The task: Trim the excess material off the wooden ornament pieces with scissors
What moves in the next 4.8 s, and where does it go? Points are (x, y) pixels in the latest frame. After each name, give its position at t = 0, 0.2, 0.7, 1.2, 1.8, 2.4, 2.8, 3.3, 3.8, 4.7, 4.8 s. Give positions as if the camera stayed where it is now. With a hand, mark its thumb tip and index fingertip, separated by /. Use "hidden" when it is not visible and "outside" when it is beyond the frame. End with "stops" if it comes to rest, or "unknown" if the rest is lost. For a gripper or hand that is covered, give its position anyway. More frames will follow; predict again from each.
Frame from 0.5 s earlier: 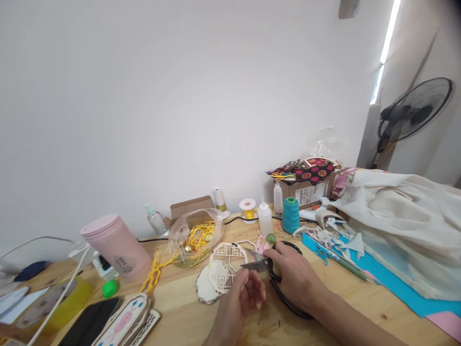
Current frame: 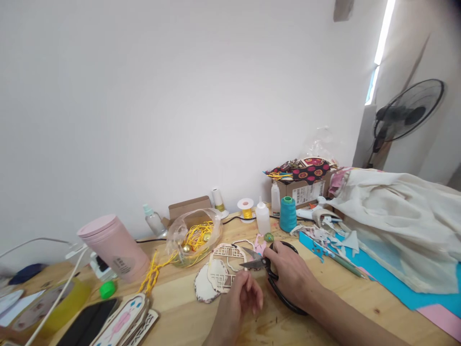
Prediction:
black-handled scissors: (272, 273) (273, 275) (279, 263) (274, 274) (273, 272) (281, 260) (285, 260) (280, 261) (296, 244) (374, 239) (318, 244)
round wooden lattice ornament: (227, 268) (224, 269) (235, 272) (224, 268) (220, 268) (233, 270) (241, 270) (246, 278) (228, 267) (235, 255) (225, 255)
left hand: (247, 268)/(250, 291) (246, 268)/(247, 292) (257, 275)/(261, 308) (244, 266)/(246, 291) (242, 268)/(243, 292) (253, 276)/(252, 305) (257, 283)/(255, 310) (267, 282)/(275, 297) (246, 264)/(250, 281) (250, 253)/(259, 267) (242, 252)/(251, 267)
right hand: (274, 273)/(264, 260) (274, 275)/(265, 262) (279, 258)/(273, 250) (276, 270)/(265, 261) (277, 270)/(262, 260) (283, 258)/(273, 250) (262, 255)/(256, 242) (258, 264)/(254, 252) (273, 237)/(271, 230) (326, 225)/(317, 209) (287, 240)/(282, 224)

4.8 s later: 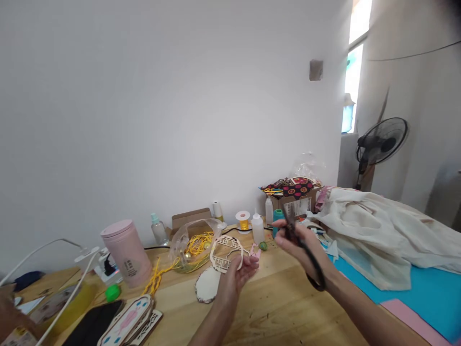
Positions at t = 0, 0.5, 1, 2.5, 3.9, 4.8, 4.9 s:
black-handled scissors: (298, 241) (265, 268) (268, 267) (268, 276) (270, 261) (269, 273) (269, 275)
round wooden lattice ornament: (227, 255) (222, 262) (227, 268) (225, 267) (242, 267) (226, 264) (224, 265)
left hand: (241, 253)/(248, 265) (238, 262)/(241, 275) (244, 268)/(244, 282) (242, 266)/(242, 281) unknown
right hand: (276, 239)/(273, 228) (267, 269)/(256, 258) (268, 265)/(261, 256) (271, 277)/(261, 271) (253, 262)/(250, 250) (272, 273)/(263, 268) (272, 273)/(263, 269)

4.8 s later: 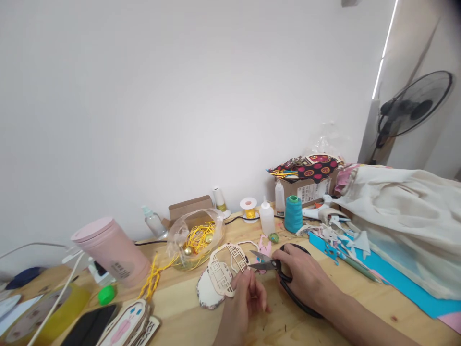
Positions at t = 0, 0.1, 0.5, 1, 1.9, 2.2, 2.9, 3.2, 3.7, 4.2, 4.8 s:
round wooden lattice ornament: (228, 270) (227, 271) (227, 272) (226, 274) (242, 281) (226, 273) (228, 273) (229, 276) (227, 274) (248, 291) (226, 273)
left hand: (252, 267)/(257, 293) (251, 266)/(256, 293) (253, 273)/(262, 306) (250, 271)/(256, 298) (263, 281)/(274, 315) (248, 270)/(256, 299) (250, 271)/(258, 299) (252, 273)/(261, 307) (251, 271)/(258, 299) (262, 279)/(274, 320) (249, 269)/(259, 298)

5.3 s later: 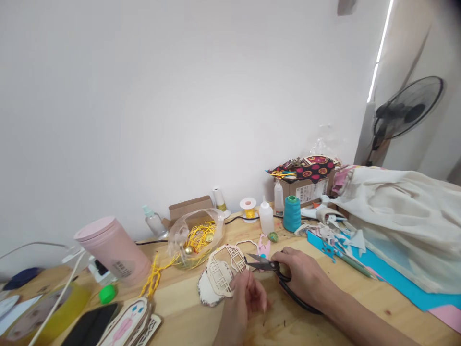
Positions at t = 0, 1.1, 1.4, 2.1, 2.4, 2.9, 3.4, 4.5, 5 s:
black-handled scissors: (282, 275) (282, 266) (280, 275) stops
left hand: (249, 267)/(257, 294) (250, 269)/(259, 282) (249, 268)/(253, 294) (249, 268)/(254, 297) (249, 267)/(256, 298) (249, 267)/(257, 299) (249, 269)/(259, 305) stops
right hand: (285, 273)/(272, 268) (282, 268)/(270, 253) (284, 277)/(270, 265) (281, 275)/(275, 270) (284, 273)/(276, 269) (284, 276)/(276, 271) stops

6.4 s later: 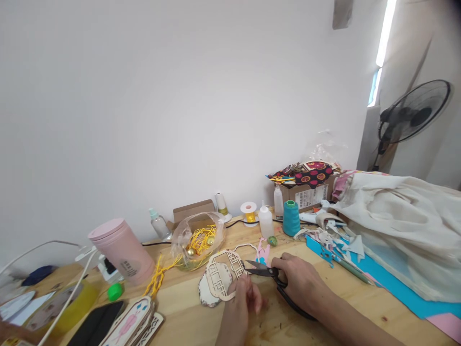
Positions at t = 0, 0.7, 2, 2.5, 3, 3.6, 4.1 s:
black-handled scissors: (279, 281) (280, 281) (282, 276) (282, 269) (289, 266) (290, 273) (289, 278)
round wooden lattice ornament: (226, 275) (228, 275) (240, 280) (234, 277) (254, 281) (237, 275) (239, 274)
left hand: (247, 271)/(255, 304) (248, 271)/(257, 308) (260, 280)/(270, 321) (252, 275)/(257, 311) (271, 294)/(280, 310) (255, 272)/(262, 275) (258, 274)/(267, 281)
right hand: (283, 280)/(275, 277) (284, 279)/(276, 278) (284, 273)/(276, 272) (287, 268)/(274, 263) (264, 276)/(259, 255) (291, 275)/(282, 264) (293, 280)/(279, 270)

